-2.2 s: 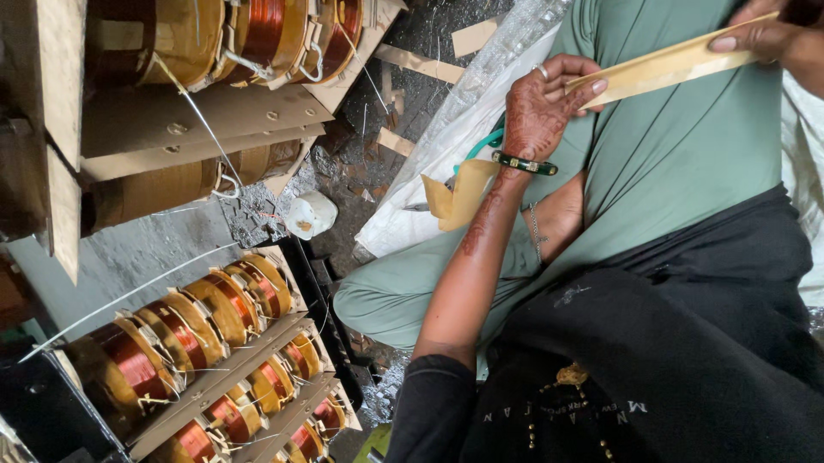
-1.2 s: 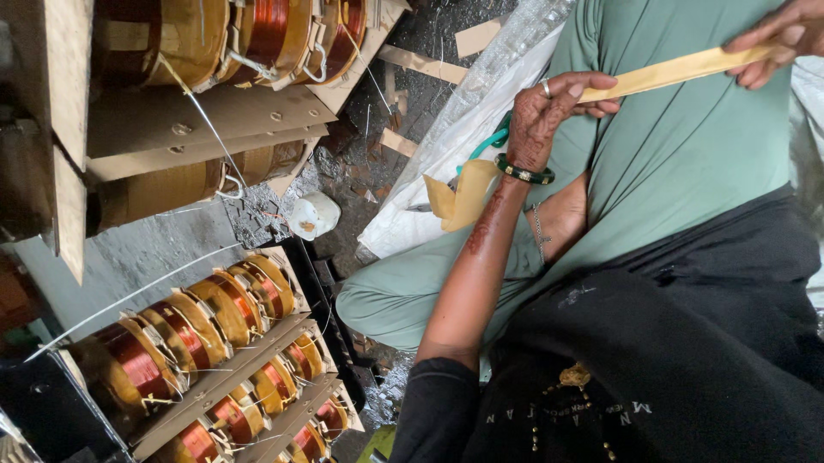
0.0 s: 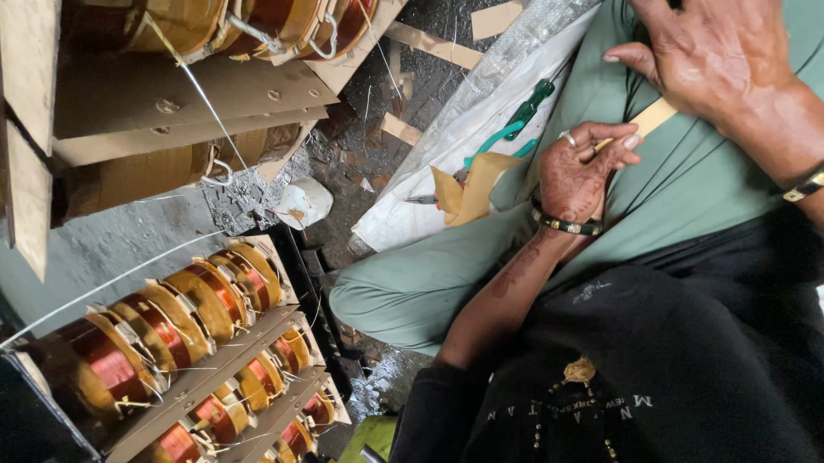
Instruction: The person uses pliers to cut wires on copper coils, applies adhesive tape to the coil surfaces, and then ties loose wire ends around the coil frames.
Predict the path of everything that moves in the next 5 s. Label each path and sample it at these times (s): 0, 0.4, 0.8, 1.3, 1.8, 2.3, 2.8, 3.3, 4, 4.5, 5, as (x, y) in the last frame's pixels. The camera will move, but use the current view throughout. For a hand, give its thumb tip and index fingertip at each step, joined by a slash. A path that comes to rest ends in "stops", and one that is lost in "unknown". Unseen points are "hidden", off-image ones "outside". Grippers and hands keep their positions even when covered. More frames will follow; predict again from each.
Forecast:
narrow folded tan paper strip: (651, 118) (514, 161) (308, 224) (306, 247) (325, 245) (329, 235) (367, 244) (389, 227) (437, 202) (431, 208) (393, 216)
white plastic glue tub: (304, 203) (304, 203) (304, 203) (324, 206) (341, 208) (371, 168) (454, 101) (456, 99) (435, 113) stops
left hand: (628, 134)/(630, 132) (484, 209)/(478, 195) (321, 271)/(314, 255) (317, 270)/(312, 264) (322, 276)/(318, 271) (325, 262)/(318, 261) (345, 235)/(338, 228) (364, 227)/(358, 219) (417, 188)/(404, 174) (408, 191)/(399, 174) (376, 204)/(361, 187)
right hand: (625, 63)/(661, 15) (607, 69)/(647, 45) (367, 216)/(330, 218) unknown

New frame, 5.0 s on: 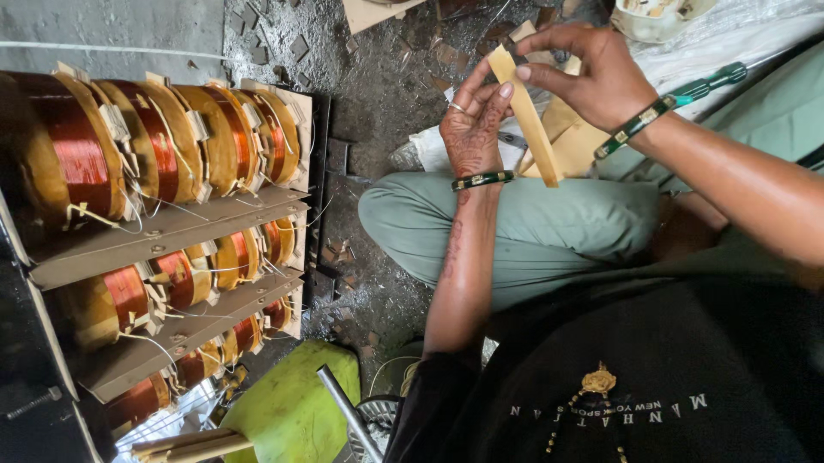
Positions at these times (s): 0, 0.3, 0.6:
narrow folded tan paper strip: (525, 116) (492, 62) (456, 35)
left hand: (508, 91)/(491, 63) (433, 55)/(418, 33) outside/(382, 16)
right hand: (532, 71)/(532, 46) (474, 40)/(475, 41) (443, 2)/(440, 15)

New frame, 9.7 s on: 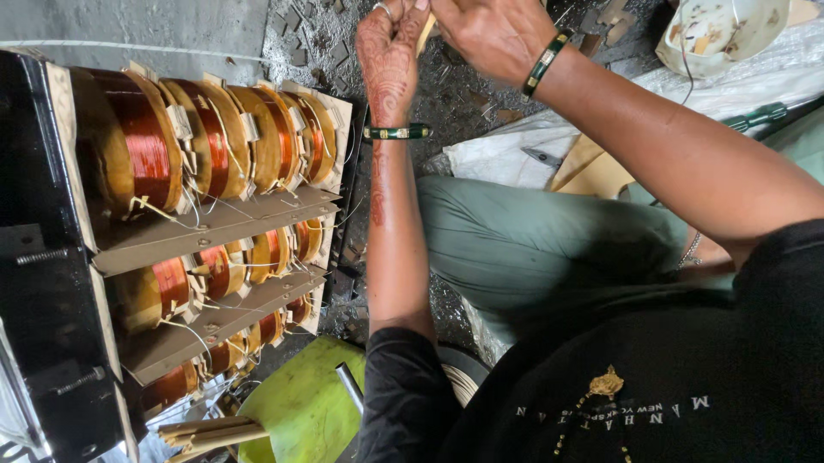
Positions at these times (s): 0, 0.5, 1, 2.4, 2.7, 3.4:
narrow folded tan paper strip: (426, 31) (440, 23) hidden (417, 8) (431, 1) outside
left hand: outside/(422, 25) (424, 6)/(424, 3) (423, 15)/(423, 6) (392, 14)/(388, 17) (422, 4)/outside (402, 7)/(414, 1)
right hand: (454, 19)/(449, 0) (446, 4)/(458, 8) unknown

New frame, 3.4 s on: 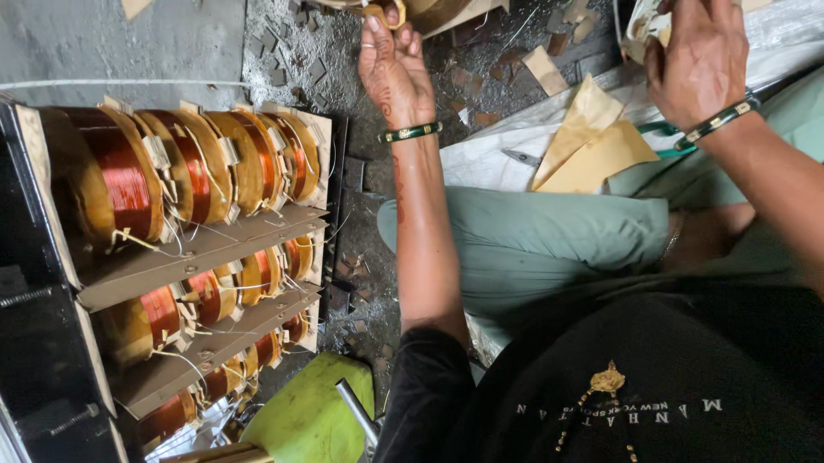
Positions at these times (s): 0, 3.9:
right hand: (661, 59)/(669, 35) (443, 69)/(436, 57)

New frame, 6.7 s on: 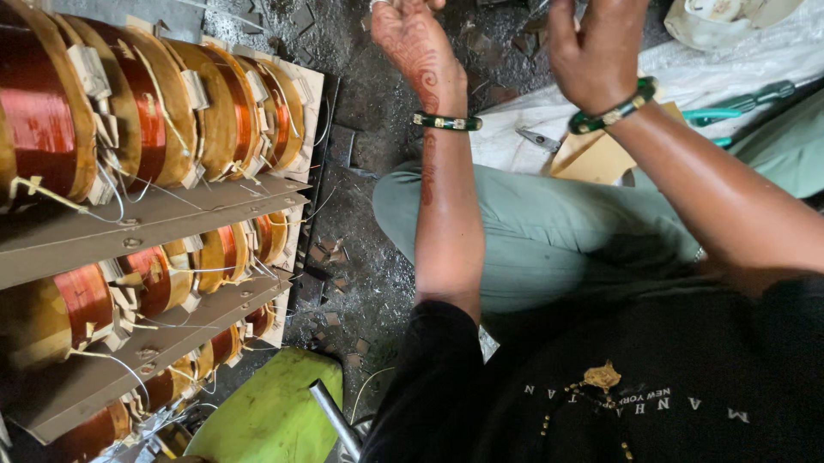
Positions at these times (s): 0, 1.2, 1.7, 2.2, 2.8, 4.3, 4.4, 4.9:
plain tan paper piece: (600, 157) (709, 112) (727, 93) (737, 84) (801, 110) outside outside outside
stained tan paper sheet: (572, 148) (635, 148) (614, 138) (672, 141) stops
left hand: outside (621, 125)/(604, 129) (596, 89)/(587, 114) (624, 86)/(600, 92) (665, 110)/(672, 95) outside outside outside

